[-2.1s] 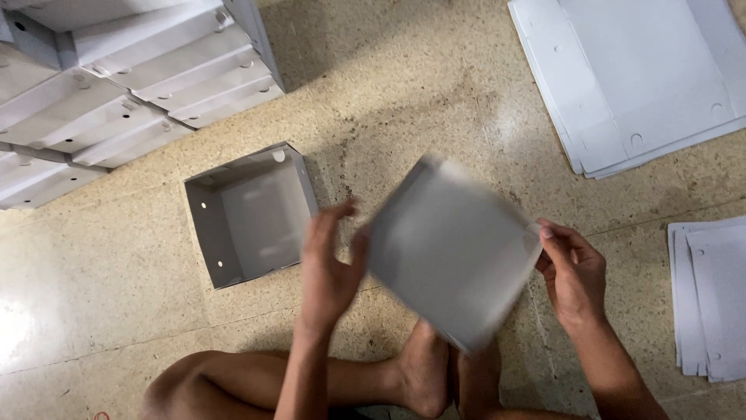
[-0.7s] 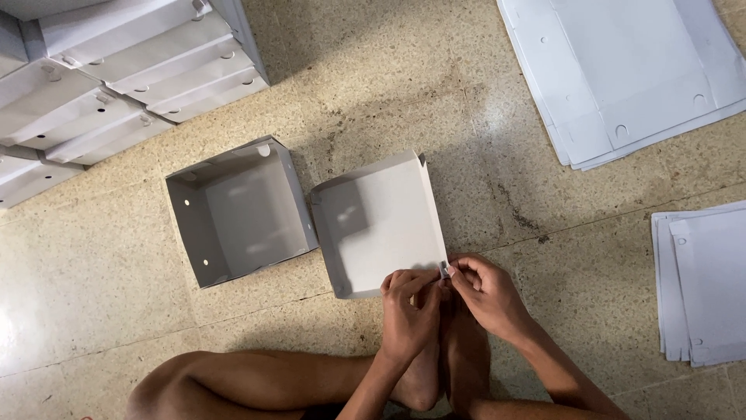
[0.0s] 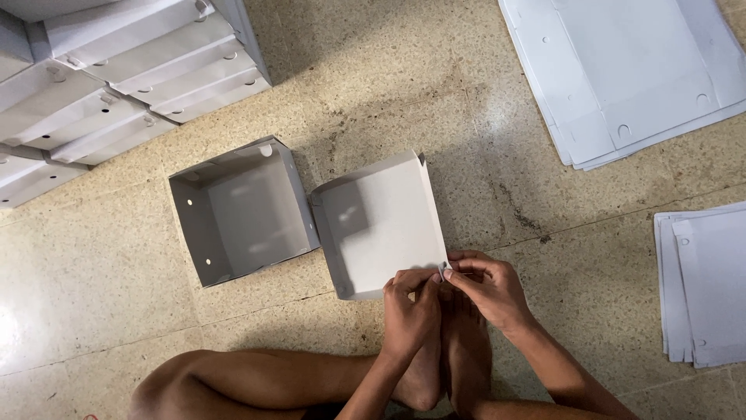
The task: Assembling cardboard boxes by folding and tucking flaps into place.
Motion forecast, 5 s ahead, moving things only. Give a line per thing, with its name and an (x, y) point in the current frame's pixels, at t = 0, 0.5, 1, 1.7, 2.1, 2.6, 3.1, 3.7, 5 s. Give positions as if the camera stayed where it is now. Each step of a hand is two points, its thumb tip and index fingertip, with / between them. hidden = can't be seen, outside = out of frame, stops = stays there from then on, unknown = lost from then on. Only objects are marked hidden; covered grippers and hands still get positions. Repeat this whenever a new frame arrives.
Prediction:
shallow white cardboard box lid: (379, 228) (376, 228) (382, 228) (384, 231) (382, 230) (378, 230) (388, 246) (407, 295) (405, 298)
left hand: (440, 282)/(443, 274) (441, 282)/(442, 276) (450, 279)/(450, 274) (454, 287)/(453, 280) (443, 282)/(448, 275) (443, 278)/(445, 270) (447, 304)/(448, 288) (449, 238)/(445, 233) (445, 248)/(446, 243)
right hand: (449, 279)/(447, 274) (449, 282)/(445, 271) (456, 276)/(455, 271) (458, 283)/(457, 277) (454, 280)/(455, 275) (454, 290)/(447, 280) (456, 269)/(458, 240) (462, 261)/(461, 242) (455, 248)/(455, 243)

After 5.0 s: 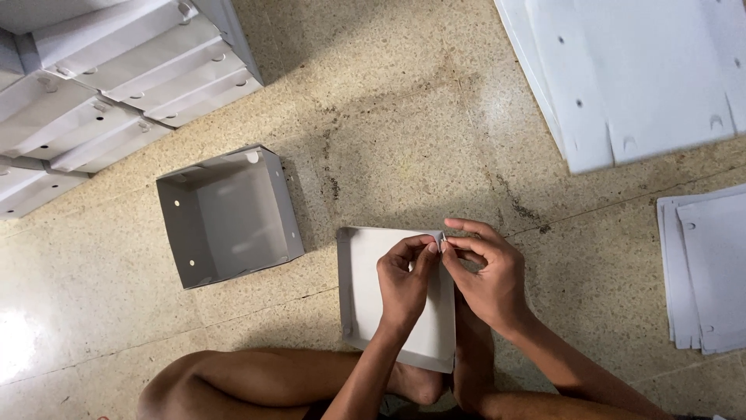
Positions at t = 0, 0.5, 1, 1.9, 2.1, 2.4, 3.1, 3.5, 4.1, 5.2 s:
shallow white cardboard box lid: (396, 297) (393, 296) (394, 296) (386, 247) (388, 184) (385, 175) (381, 192) (388, 191) (396, 158) (397, 168)
left hand: (437, 247)/(437, 241) (434, 246)/(434, 234) (436, 246)/(434, 237) (459, 258)/(466, 243) (441, 246)/(446, 237) (426, 235)/(431, 227) (345, 270)/(357, 257) (366, 260)/(321, 232) (381, 233)/(327, 211) (375, 229)/(351, 213)
right hand: (446, 246)/(445, 241) (446, 252)/(442, 240) (443, 247)/(445, 240) (471, 258)/(479, 229) (462, 247)/(464, 227) (451, 241)/(444, 225) (449, 238)/(449, 228) (447, 240)/(470, 192) (453, 223)/(478, 184) (448, 218)/(457, 193)

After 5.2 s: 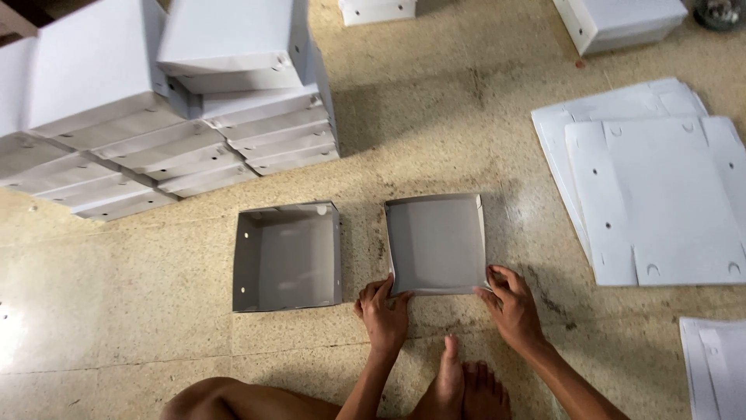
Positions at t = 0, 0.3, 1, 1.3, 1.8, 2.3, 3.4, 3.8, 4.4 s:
shallow white cardboard box lid: (437, 245) (436, 242) (452, 250) (454, 261) (475, 249) (392, 192) (361, 258) (322, 258) (281, 271)
deep cardboard box base with holes: (287, 257) (287, 257) (291, 255) (343, 275) (363, 269) (364, 267) (366, 277) (357, 265) (328, 280)
left hand: (411, 295)/(392, 277) (409, 318)/(383, 286) (257, 292)/(233, 272) (318, 309)/(286, 276) (329, 328)/(306, 297) (326, 324)/(309, 298) (355, 334)/(328, 297) (342, 348)/(320, 297) (289, 339)/(271, 301)
right hand: (478, 298)/(487, 276) (475, 308)/(493, 269) (508, 269)/(504, 259) (505, 281)/(505, 275) (511, 243)/(512, 239) (420, 198)/(417, 178) (398, 323)/(414, 261) (359, 342)/(355, 298) (325, 346)/(309, 315)

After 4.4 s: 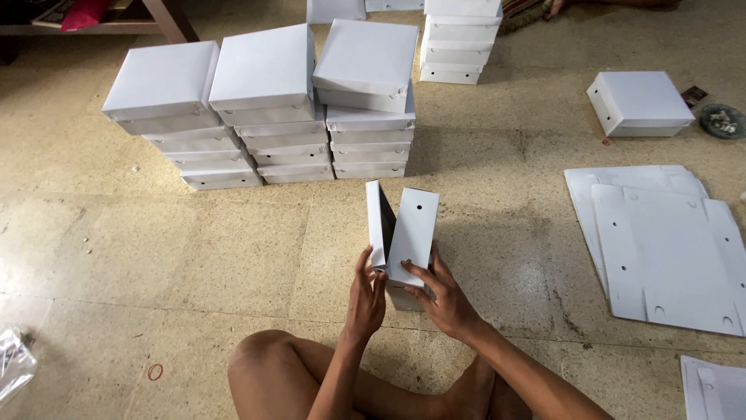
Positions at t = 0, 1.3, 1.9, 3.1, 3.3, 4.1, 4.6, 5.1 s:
shallow white cardboard box lid: (378, 228) (372, 240) (369, 243) (375, 315) (384, 323) (366, 298) (356, 276) (365, 281)
deep cardboard box base with holes: (411, 241) (400, 238) (398, 238) (402, 309) (409, 317) (393, 296) (383, 273) (386, 279)
left hand: (384, 271)/(372, 244) (368, 281)/(363, 263) (373, 289)/(367, 276) (369, 277)/(350, 254) (379, 278)/(372, 255) (357, 289)/(353, 267) (338, 297)/(322, 264) (360, 290)/(361, 267)
right hand: (407, 286)/(399, 260) (409, 280)/(400, 256) (418, 279)/(410, 253) (409, 271)/(418, 243) (400, 274)/(404, 248) (394, 290)/(395, 266) (410, 274)/(418, 239) (392, 281)/(392, 259)

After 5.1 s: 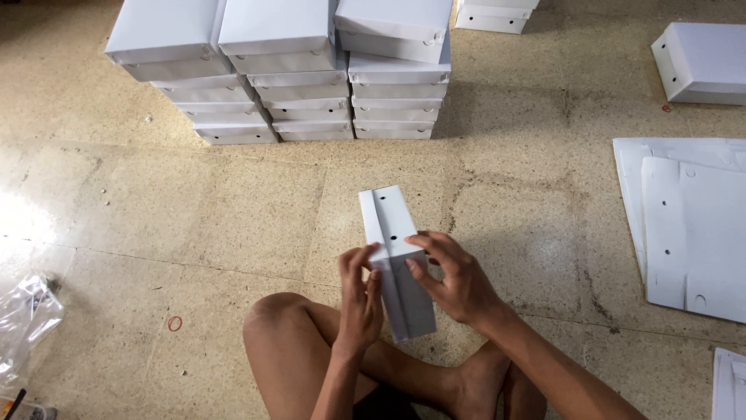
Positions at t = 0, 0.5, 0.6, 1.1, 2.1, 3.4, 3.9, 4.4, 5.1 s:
shallow white cardboard box lid: (380, 259) (399, 241) (403, 241) (514, 183) (473, 90) stops
deep cardboard box base with holes: (403, 259) (437, 235) (443, 233) (513, 224) (469, 127) (471, 134) stops
die-cut cardboard box blank with holes: (705, 237) (705, 237) (705, 237) (705, 237) (705, 237) (705, 237) (731, 229) stops
left hand: (375, 271)/(377, 245) (435, 296)/(428, 263) (440, 299)/(437, 266) (384, 242)/(370, 224) (391, 255)/(381, 235) (506, 301)/(520, 315) (644, 281)/(659, 259) (649, 290)/(673, 261) (655, 292)/(672, 270)
right hand: (411, 263)/(411, 239) (434, 261)/(454, 221) (446, 261)/(460, 221) (564, 195)/(560, 198) (509, 102)/(515, 93) (665, 272)/(711, 272) (660, 277)/(678, 269) (683, 272)/(683, 276) (670, 262)/(693, 253)

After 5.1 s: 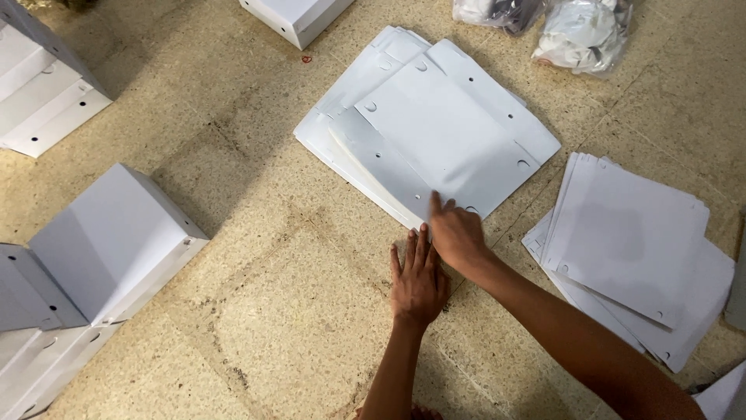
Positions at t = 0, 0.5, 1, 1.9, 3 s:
die-cut cardboard box blank with holes: (443, 138) (473, 78) (440, 173) (336, 363) (266, 419)
left hand: (439, 273)/(436, 234) (438, 271)/(435, 232) (364, 362)/(306, 362) outside outside/(313, 410)
right hand: (429, 225)/(436, 199) (542, 131)/(539, 95) (577, 249)/(580, 260) (409, 350)/(401, 340) outside/(319, 396)

